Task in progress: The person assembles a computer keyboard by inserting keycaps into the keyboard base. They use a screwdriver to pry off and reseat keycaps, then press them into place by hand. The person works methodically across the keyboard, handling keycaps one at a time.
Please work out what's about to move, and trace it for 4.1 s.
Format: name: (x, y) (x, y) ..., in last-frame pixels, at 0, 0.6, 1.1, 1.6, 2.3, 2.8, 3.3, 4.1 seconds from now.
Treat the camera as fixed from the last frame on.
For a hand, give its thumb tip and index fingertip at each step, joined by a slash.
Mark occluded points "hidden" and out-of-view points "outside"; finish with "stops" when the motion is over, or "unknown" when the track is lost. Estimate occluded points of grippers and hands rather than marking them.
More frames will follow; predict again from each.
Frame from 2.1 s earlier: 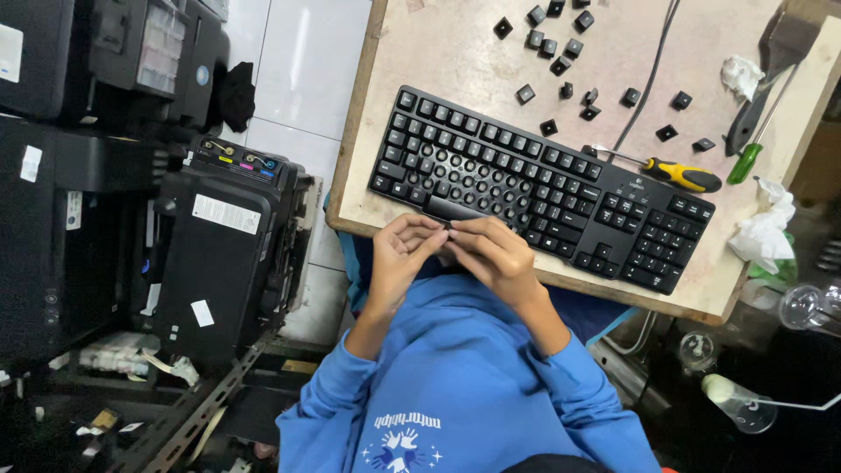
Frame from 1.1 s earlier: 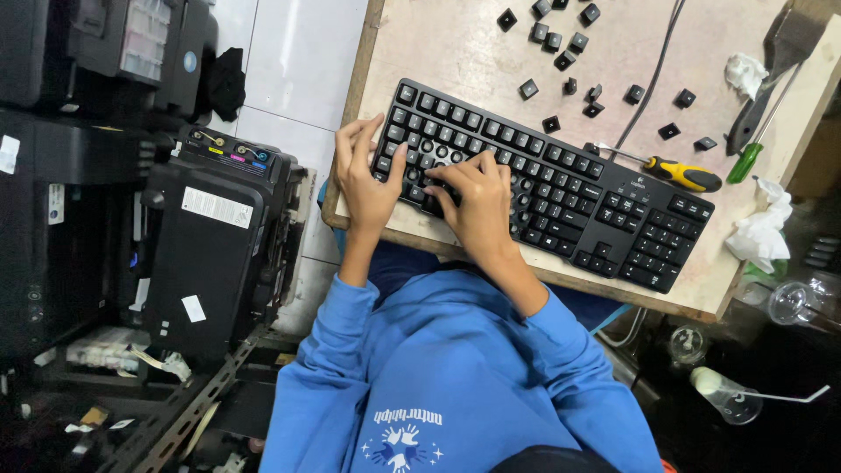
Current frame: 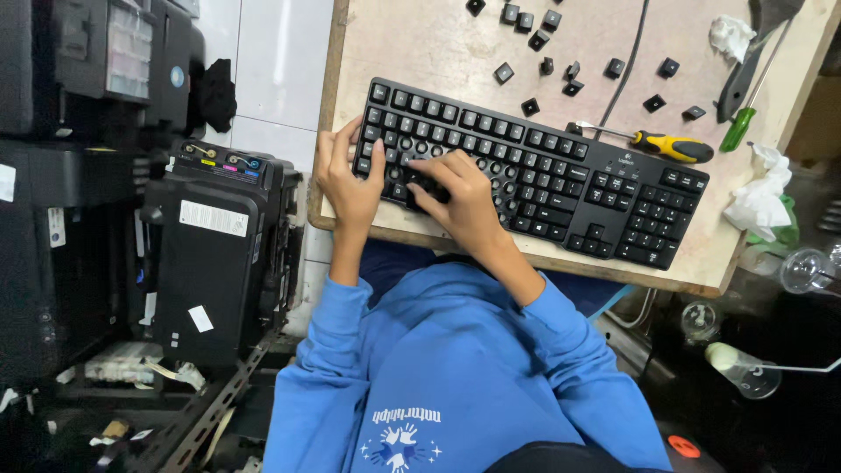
black computer keyboard: (528, 173) (544, 191) (571, 193) (584, 193) stops
black keycap: (409, 169) hidden hidden hidden (470, 199) (468, 201) (465, 198) (466, 195)
left hand: (379, 139)/(361, 119) (394, 167)/(380, 143) (417, 162)/(407, 149) (430, 164)/(419, 150) (431, 154)/(418, 145) stops
right hand: (410, 182)/(410, 165) (673, 228)/(690, 223) (682, 235)/(695, 227) (672, 230)/(689, 223) (469, 202)/(472, 210) (467, 197)/(473, 210) (469, 208)/(471, 194) (468, 203)/(471, 200)

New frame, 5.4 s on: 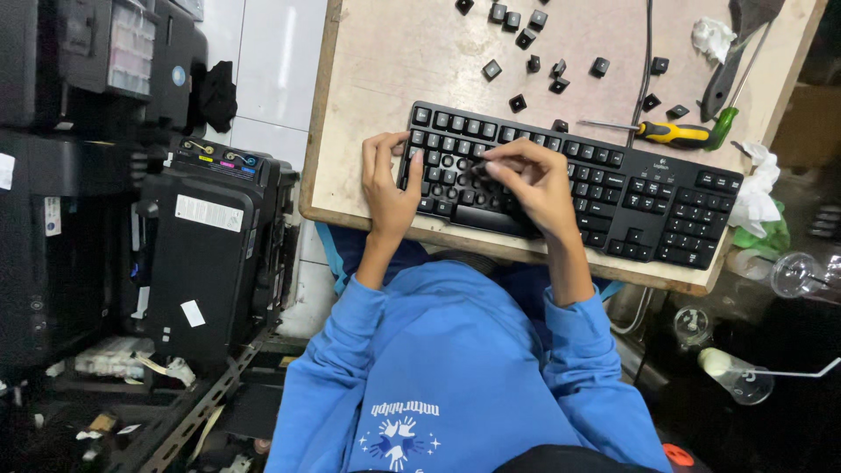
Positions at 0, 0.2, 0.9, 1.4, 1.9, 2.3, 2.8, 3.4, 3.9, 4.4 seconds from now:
black keycap: (481, 169) (491, 170) (497, 174) (509, 191) (508, 189) (506, 191) (501, 189) (496, 183) (494, 172) (494, 185)
right hand: (487, 167)/(486, 154) (489, 180)/(495, 154) (498, 181)/(499, 166) (509, 194)/(511, 182) (508, 193)/(512, 187) (506, 198)/(515, 194) (495, 197)/(510, 183) (501, 187)/(499, 187) (497, 189)/(490, 184) (495, 188)/(493, 181)

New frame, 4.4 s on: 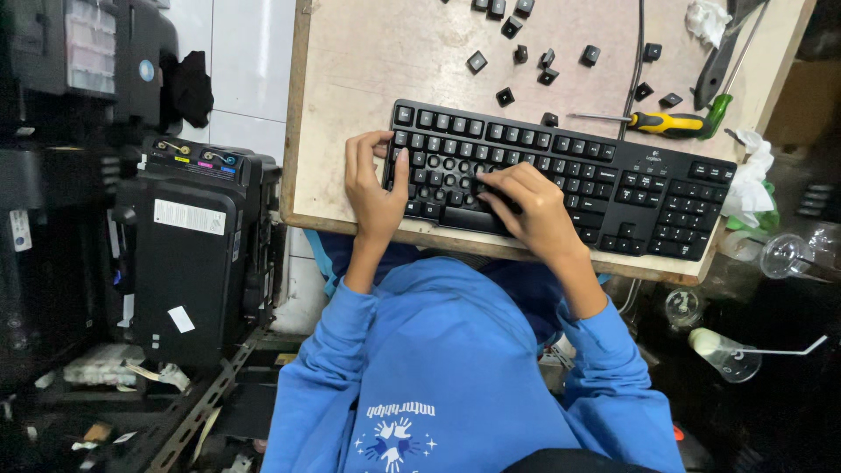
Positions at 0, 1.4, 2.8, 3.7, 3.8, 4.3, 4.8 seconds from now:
black keycap: (481, 187) (482, 189) hidden (509, 175) (514, 184) (513, 193) (510, 191)
right hand: (482, 190)/(479, 182) (481, 203)/(489, 178) (485, 194)/(483, 179) (513, 189)/(512, 172) (516, 194)/(513, 182) (518, 200)/(518, 197) (515, 192)/(518, 199)

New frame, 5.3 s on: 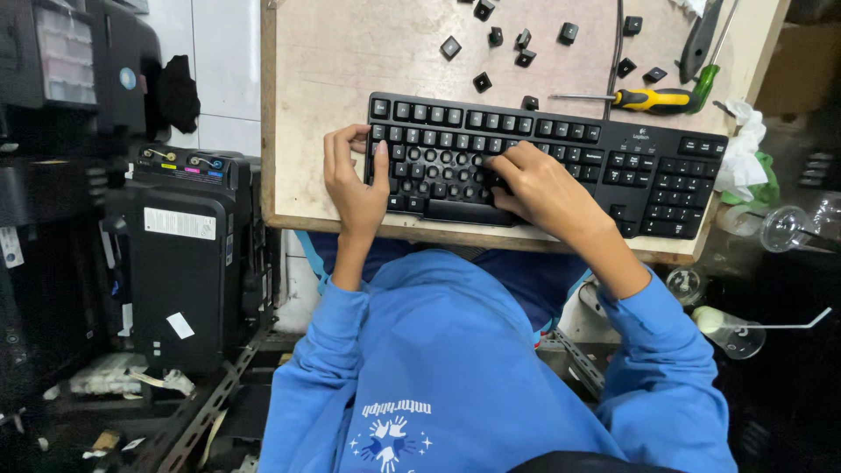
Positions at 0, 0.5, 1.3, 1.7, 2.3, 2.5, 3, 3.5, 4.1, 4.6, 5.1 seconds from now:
black keycap: (524, 58) (524, 58) (527, 168) (524, 183) (484, 173) (483, 176) (478, 177) (480, 171) (480, 174) stops
right hand: (498, 190)/(494, 169) (547, 70)/(543, 65) (517, 176)/(525, 153) (519, 192)/(521, 182) (483, 185)/(483, 158) (483, 183)/(483, 162) (481, 186)/(477, 168) (479, 177)/(479, 167) (484, 178)/(483, 173) (481, 181)/(480, 172) (475, 175)/(485, 187)

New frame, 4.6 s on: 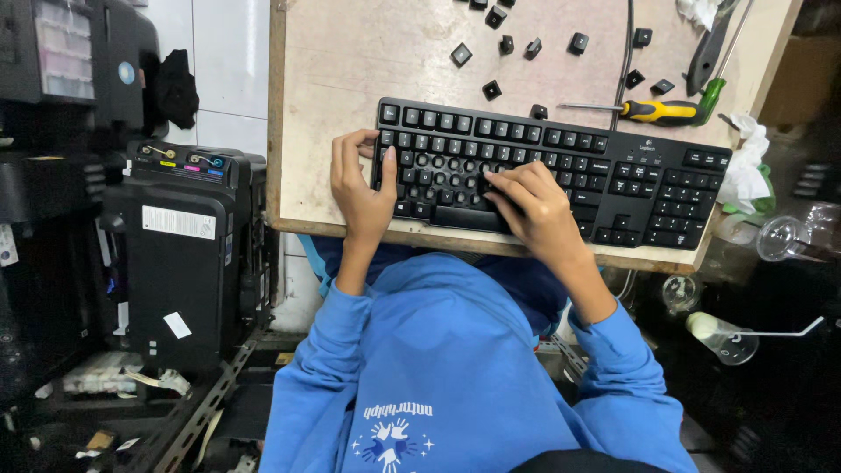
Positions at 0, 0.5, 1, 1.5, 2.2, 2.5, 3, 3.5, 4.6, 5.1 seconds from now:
black keycap: (491, 89) (491, 89) (491, 89) (490, 89) (425, 165) (422, 162) (421, 163) (421, 164) (421, 161) hidden
black keycap: (461, 55) (461, 55) (461, 55) (461, 55) (461, 55) (461, 55) (461, 55) (461, 55) (471, 101) (466, 190)
left hand: (391, 148)/(377, 137) (390, 147)/(376, 136) (391, 148)/(378, 138) (386, 149)/(376, 137) (388, 148)/(375, 135) (388, 148)/(374, 137) (388, 148)/(374, 137) (389, 147)/(375, 136) (386, 150)/(376, 138) (441, 199)/(443, 180)
right hand: (489, 188)/(488, 179) (482, 181)/(491, 193) (492, 192)/(492, 171) (476, 99)/(483, 88) (430, 172)/(425, 166) (425, 162)/(420, 165) (425, 163)/(421, 164) (419, 164)/(425, 170) (472, 94)/(463, 84) (477, 193)/(471, 181)

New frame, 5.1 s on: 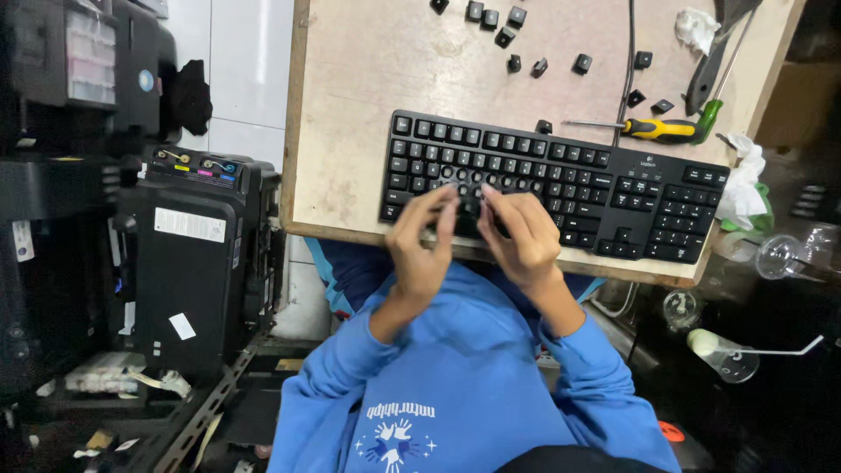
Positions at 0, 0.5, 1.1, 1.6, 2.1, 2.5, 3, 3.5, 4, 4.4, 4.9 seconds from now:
black keycap: (474, 197) (476, 221) (482, 193) (475, 193) (476, 195) hidden hidden hidden hidden hidden hidden
left hand: (450, 205)/(452, 187) (473, 219)/(474, 193) (369, 163)/(371, 151) (360, 155)/(364, 150) (364, 153)/(366, 149) (365, 158)/(369, 151) stops
right hand: (485, 200)/(479, 189) (478, 228)/(484, 200) (477, 200)/(479, 172) (476, 203)/(480, 193) (482, 209)/(477, 189) (564, 92)/(558, 84) (566, 135)/(562, 116) (543, 129)/(544, 108) (541, 129)/(550, 113) (614, 92)/(616, 83) (535, 73)/(538, 68)

